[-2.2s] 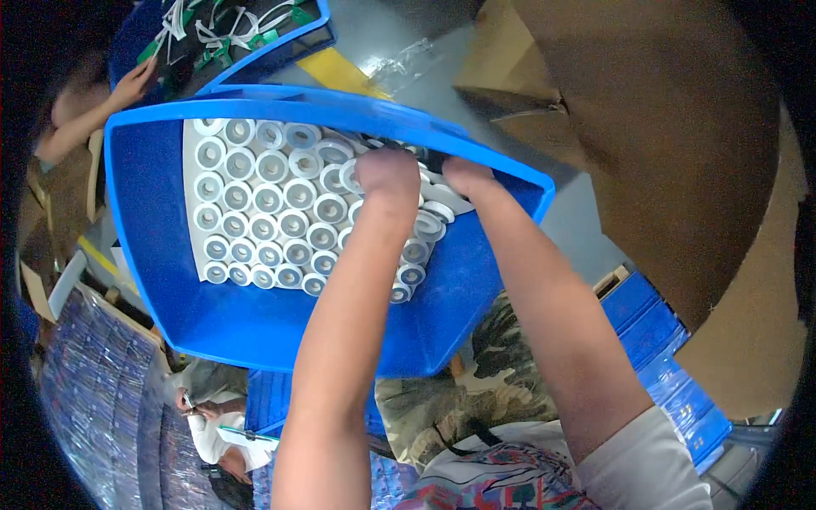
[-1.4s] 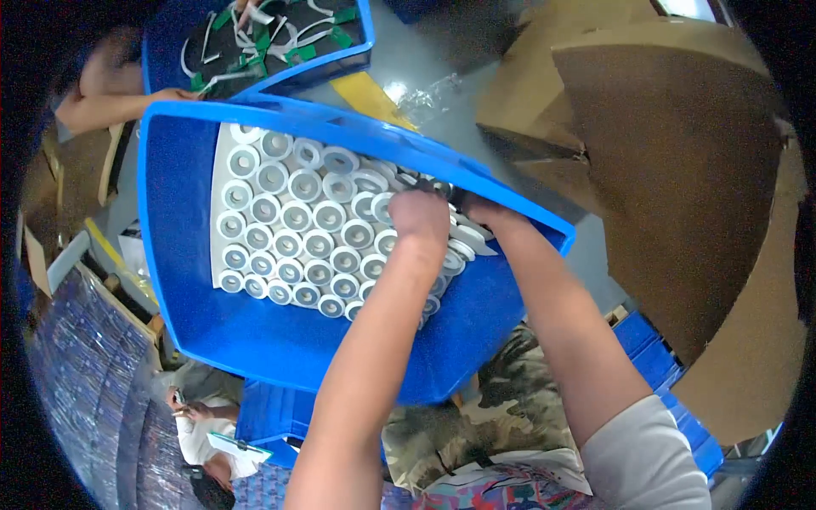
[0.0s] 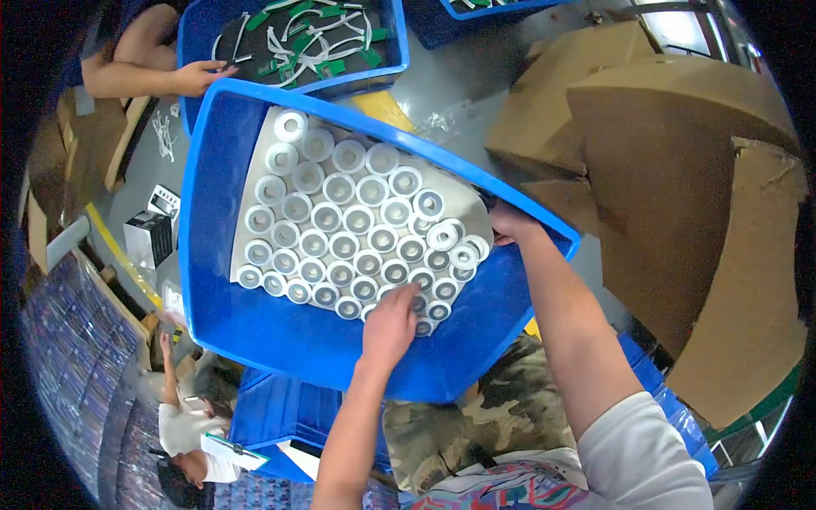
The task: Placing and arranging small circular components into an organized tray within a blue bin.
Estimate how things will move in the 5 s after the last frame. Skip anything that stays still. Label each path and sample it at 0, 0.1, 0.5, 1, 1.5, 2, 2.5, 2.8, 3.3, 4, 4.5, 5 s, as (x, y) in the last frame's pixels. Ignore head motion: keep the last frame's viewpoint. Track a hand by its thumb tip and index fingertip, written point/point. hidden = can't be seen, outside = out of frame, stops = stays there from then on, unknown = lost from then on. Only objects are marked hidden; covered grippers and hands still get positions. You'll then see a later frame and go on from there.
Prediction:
white plastic ring: hidden hidden hidden hidden (511, 236) (548, 267) (545, 244) (573, 243) (476, 244) (458, 241) (468, 202) (468, 202)
white cardboard liner sheet: (353, 224) (353, 223) (355, 227) (361, 234) (361, 236) (361, 236) (334, 238) (375, 230) (352, 230) stops
left hand: (409, 310)/(415, 286) (411, 281)/(416, 257) (432, 253)/(438, 223) (457, 224)/(461, 212) (454, 229)/(467, 219) (457, 228)/(469, 219) (470, 203)/(478, 191) (501, 229)/(502, 217) (430, 219)/(427, 197) (436, 239)/(432, 230) (441, 248)/(439, 225) (457, 251)/(445, 223)
right hand: (475, 221)/(483, 217) (476, 223)/(484, 215) (470, 219)/(471, 208) (468, 208)/(471, 194) (477, 258)/(496, 233) (537, 284)/(544, 274) (537, 254)/(547, 231) (550, 257)/(566, 233) (480, 251)/(485, 229) (467, 238)/(466, 224) (488, 215)/(488, 198) (517, 191)/(520, 175)

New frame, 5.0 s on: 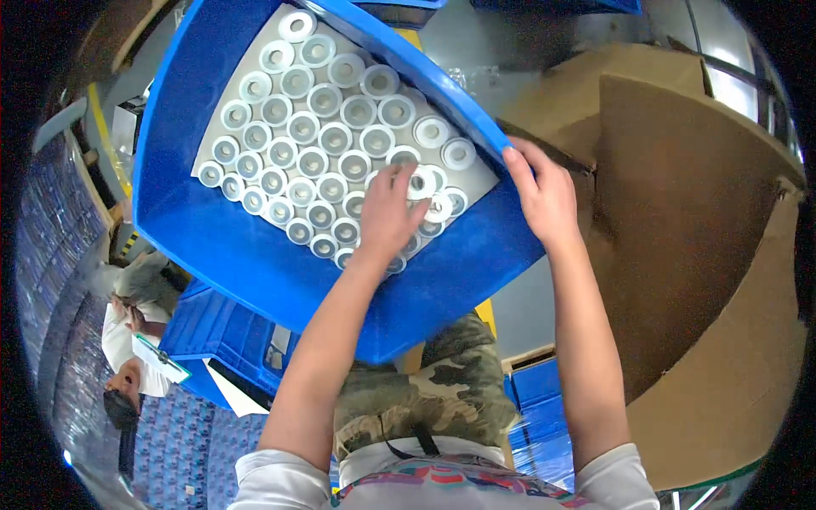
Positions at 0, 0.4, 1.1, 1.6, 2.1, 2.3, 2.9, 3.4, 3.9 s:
white plastic ring: hidden hidden (397, 213) (398, 245) (459, 200) (432, 154) (305, 50) stops
left hand: (425, 205)/(420, 170) (459, 201)/(464, 174) (399, 214)/(393, 199) (404, 246)/(393, 227) (466, 207)/(459, 194) (445, 156)/(431, 139) (308, 57)/(299, 37) (375, 123)/(372, 104) (370, 128)/(368, 103)
right hand: (508, 153)/(517, 140) (498, 153)/(505, 147) (501, 156)/(507, 152) (505, 153)/(513, 151) (505, 153)/(512, 151) (506, 155)/(514, 153) stops

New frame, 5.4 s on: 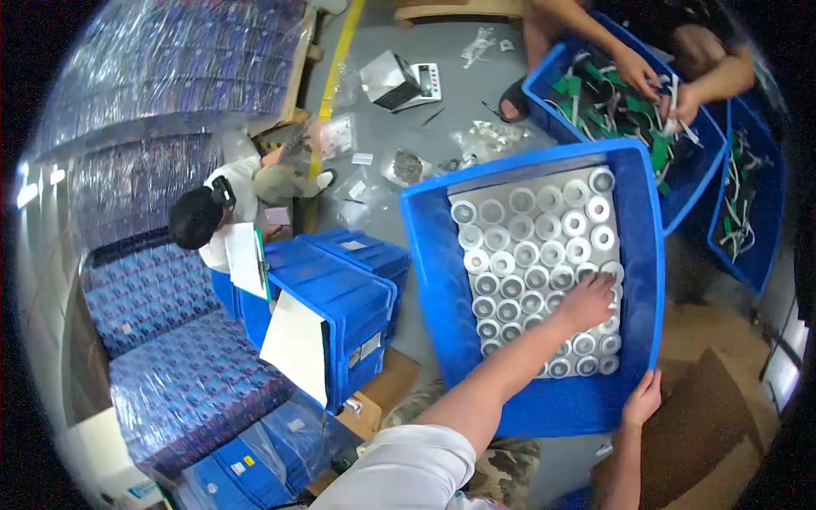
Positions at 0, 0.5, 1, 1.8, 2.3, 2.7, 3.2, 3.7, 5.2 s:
left hand: (610, 314)/(608, 295) (590, 319)/(585, 309) (603, 279)/(595, 251) (602, 262)/(604, 222) (603, 254)/(596, 227) (503, 347)/(499, 336) (505, 340)/(486, 311) (510, 338)/(506, 302) (610, 350)/(609, 335)
right hand: (650, 372)/(654, 370) (663, 258)/(671, 247) (652, 255)/(662, 257) (649, 256)/(659, 260) (646, 257)/(657, 262) (648, 253)/(658, 258) (654, 252)/(665, 254) (655, 249)/(665, 251) (587, 398)/(584, 385)

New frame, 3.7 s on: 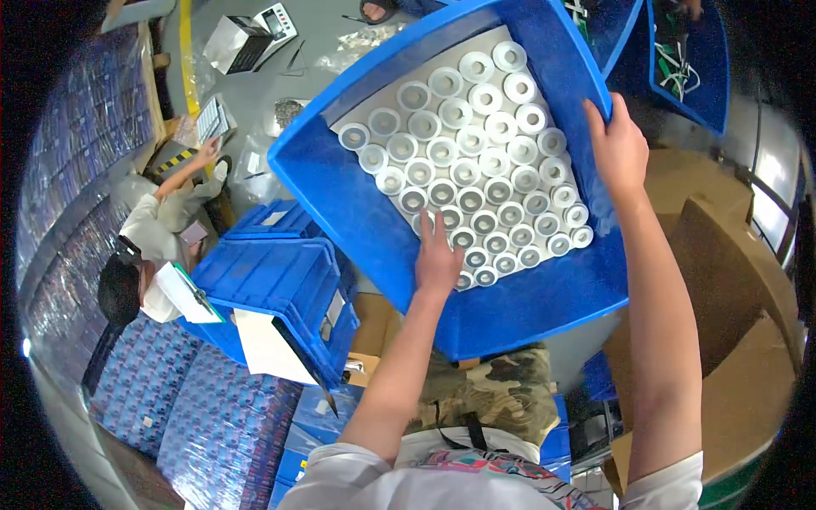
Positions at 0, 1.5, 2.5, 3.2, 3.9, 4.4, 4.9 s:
white plastic ring: hidden (563, 274) (564, 314) stops
left hand: (459, 247)/(438, 212) (573, 224)/(566, 207) (561, 213)/(567, 208) (582, 215)/(582, 202) (562, 226)/(564, 216) (579, 214)/(582, 202) (561, 220)/(562, 211)
right hand: (589, 104)/(602, 104) (568, 284)/(559, 270) (569, 322)/(565, 307) stops

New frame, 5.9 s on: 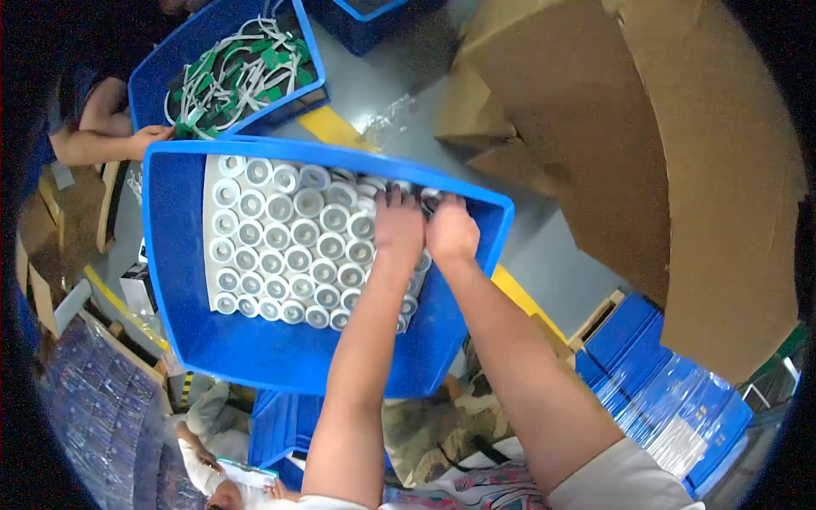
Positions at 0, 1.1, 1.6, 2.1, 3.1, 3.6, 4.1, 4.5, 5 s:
left hand: (422, 218)/(415, 205) (424, 210)/(416, 198) (425, 226)/(409, 197) (421, 222)/(394, 199) (428, 243)/(430, 223) (396, 215)/(394, 184) (400, 269)/(389, 242) (415, 252)/(405, 226) (401, 238)/(395, 211)
right hand: (442, 210)/(453, 203) (435, 207)/(430, 196) (432, 188)/(432, 169) (433, 185)/(436, 171) (435, 174)/(443, 159) (434, 176)/(443, 161) unknown

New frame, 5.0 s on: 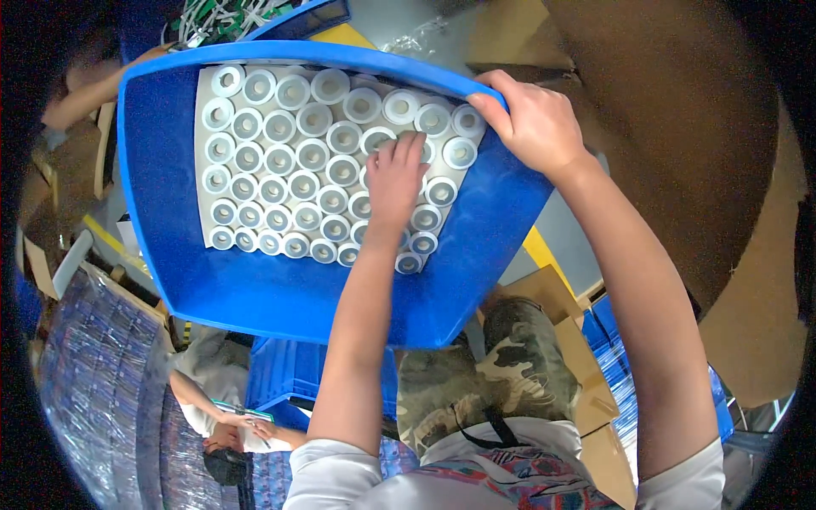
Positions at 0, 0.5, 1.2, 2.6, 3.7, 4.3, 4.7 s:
left hand: (425, 167)/(420, 136) (416, 172)/(411, 139) (381, 117)/(367, 85) (391, 186)/(376, 150) (252, 290)/(250, 283) stops
right hand: (475, 101)/(489, 88) (478, 102)/(489, 88) (480, 100)/(490, 86) (496, 90)/(501, 79) (421, 206)/(385, 184) (410, 237)/(373, 223) (367, 263)/(343, 256)

